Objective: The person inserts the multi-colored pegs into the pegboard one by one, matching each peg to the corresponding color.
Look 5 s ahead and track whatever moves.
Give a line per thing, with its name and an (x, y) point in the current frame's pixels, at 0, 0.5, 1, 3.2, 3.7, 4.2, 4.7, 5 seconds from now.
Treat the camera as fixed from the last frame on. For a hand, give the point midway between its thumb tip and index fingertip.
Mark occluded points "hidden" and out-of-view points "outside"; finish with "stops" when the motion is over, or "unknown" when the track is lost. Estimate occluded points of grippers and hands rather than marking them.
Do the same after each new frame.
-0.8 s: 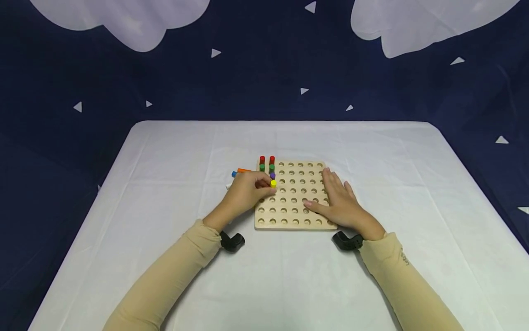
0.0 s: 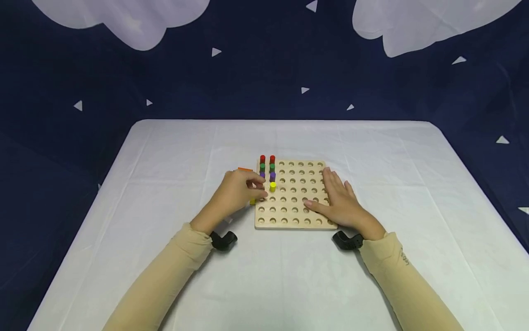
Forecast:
yellow peg: (253, 201) (253, 201) (252, 198) (263, 184) stops
left hand: (266, 187) (252, 196) (252, 201) (265, 187) (261, 190) (230, 212) (228, 219) (233, 217)

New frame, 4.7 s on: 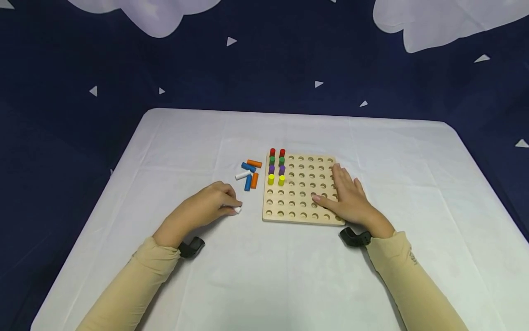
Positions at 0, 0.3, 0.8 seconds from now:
white peg: (236, 209) (241, 206) (261, 190)
left hand: (238, 210) (242, 209) (264, 194)

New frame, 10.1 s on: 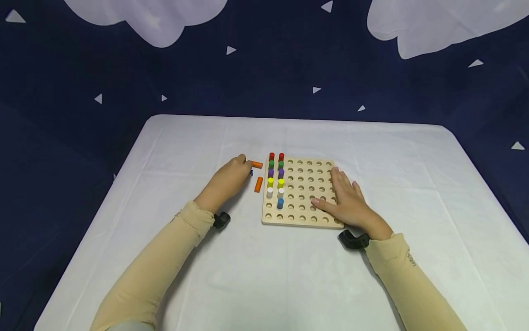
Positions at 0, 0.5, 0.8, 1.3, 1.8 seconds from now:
blue peg: (251, 172) (259, 181) (266, 192) (269, 201) (269, 203)
left hand: (250, 170) (260, 185) (267, 196) (271, 206) (256, 183)

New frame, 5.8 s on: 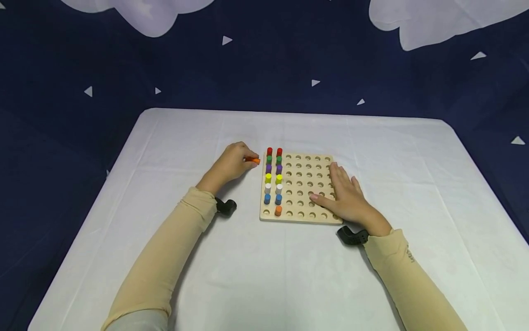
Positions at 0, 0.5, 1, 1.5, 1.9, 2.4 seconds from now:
orange peg: (254, 160) (254, 160) (255, 166) (259, 195) (264, 208) (266, 209)
left hand: (258, 160) (259, 162) (259, 170) (264, 199) (267, 213) (269, 214)

